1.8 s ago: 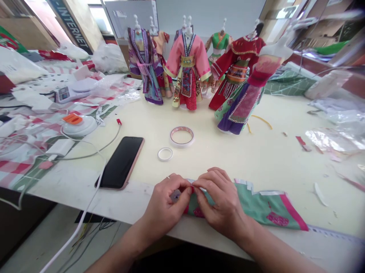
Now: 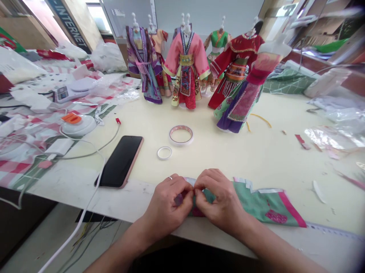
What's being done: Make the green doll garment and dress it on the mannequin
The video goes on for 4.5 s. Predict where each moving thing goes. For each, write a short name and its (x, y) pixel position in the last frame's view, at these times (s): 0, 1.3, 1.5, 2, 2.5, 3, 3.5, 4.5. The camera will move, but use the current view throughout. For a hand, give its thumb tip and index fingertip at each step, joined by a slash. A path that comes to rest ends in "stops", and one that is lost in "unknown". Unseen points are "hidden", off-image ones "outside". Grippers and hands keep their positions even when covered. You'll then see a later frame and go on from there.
left hand: (190, 192)/(191, 200) (192, 191)/(192, 195) (191, 192)/(191, 197) (189, 186)/(190, 194) (191, 189)/(193, 193) (193, 189)/(194, 197) (188, 184)/(190, 191) (193, 188)/(194, 195)

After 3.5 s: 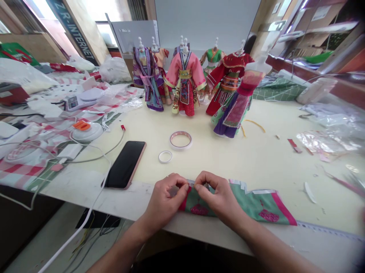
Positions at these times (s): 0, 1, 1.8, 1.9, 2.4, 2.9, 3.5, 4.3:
right hand: (198, 186)/(199, 192) (199, 188)/(200, 194) (199, 190)/(200, 194) (199, 189)/(200, 194) (199, 188)/(200, 193) (197, 185)/(194, 189) (198, 190)/(197, 195) (199, 191)/(189, 188)

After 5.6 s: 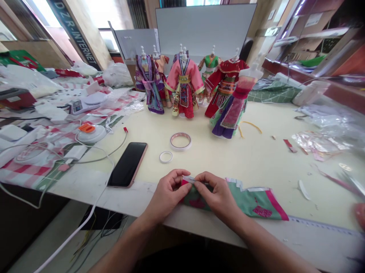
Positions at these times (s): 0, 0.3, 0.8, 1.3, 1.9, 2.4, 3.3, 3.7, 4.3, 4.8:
left hand: (191, 183)/(191, 178) (192, 183)/(194, 184) (191, 184)/(192, 190) (193, 188)/(191, 194) (193, 186)/(189, 193) (194, 192)/(192, 196) (194, 190)/(191, 194) (194, 194)/(192, 194) (194, 189)/(189, 191) (194, 191)/(192, 192)
right hand: (197, 183)/(195, 188) (197, 181)/(196, 185) (197, 183)/(193, 186) (200, 185)/(199, 192) (198, 185)/(196, 190) (202, 190)/(201, 195) stops

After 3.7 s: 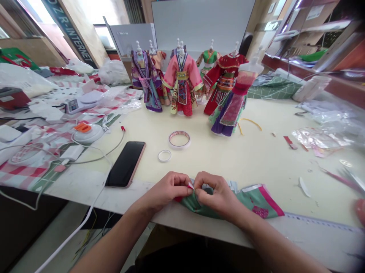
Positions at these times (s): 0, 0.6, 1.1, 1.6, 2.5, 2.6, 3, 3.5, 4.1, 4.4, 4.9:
left hand: (193, 193)/(191, 194) (193, 188)/(188, 191) (193, 190)/(191, 192) (194, 188)/(191, 191) (194, 186)/(190, 190) (194, 187)/(190, 191) (194, 192)/(192, 193) (196, 189)/(193, 190) (195, 181)/(187, 190) stops
right hand: (201, 191)/(201, 196) (200, 189)/(198, 192) (200, 190)/(200, 193) (200, 189)/(200, 192) (199, 187)/(196, 191) (199, 186)/(196, 191) (201, 189)/(201, 194) (198, 188)/(200, 192) stops

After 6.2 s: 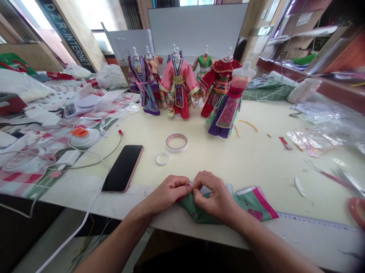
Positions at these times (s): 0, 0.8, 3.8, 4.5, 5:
green doll garment with pink trim: (229, 206) (227, 207) (217, 205) stops
left hand: (192, 189)/(184, 196) (190, 185)/(188, 194) (171, 201)/(171, 205) (172, 200)/(173, 203) (175, 191)/(177, 180)

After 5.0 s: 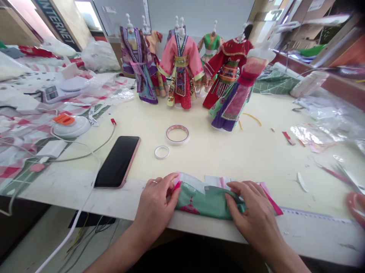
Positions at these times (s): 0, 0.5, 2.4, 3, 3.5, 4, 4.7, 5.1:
green doll garment with pink trim: (218, 201) (217, 198) (218, 195) (232, 201) (223, 198) (227, 197) (223, 195) (222, 195)
left hand: (177, 187)/(179, 175) (176, 183)/(177, 169) (176, 192)/(171, 169) (190, 164)/(190, 150) (179, 165)/(173, 146) (234, 208)/(236, 191) (235, 215)/(239, 186) (238, 215)/(239, 186)
right hand: (229, 194)/(229, 188) (227, 188)/(226, 181) (255, 192)/(254, 182) (236, 148)/(233, 149) (275, 165)/(269, 166) (259, 178)/(256, 176) (276, 181)/(271, 180) (276, 178)/(273, 170)

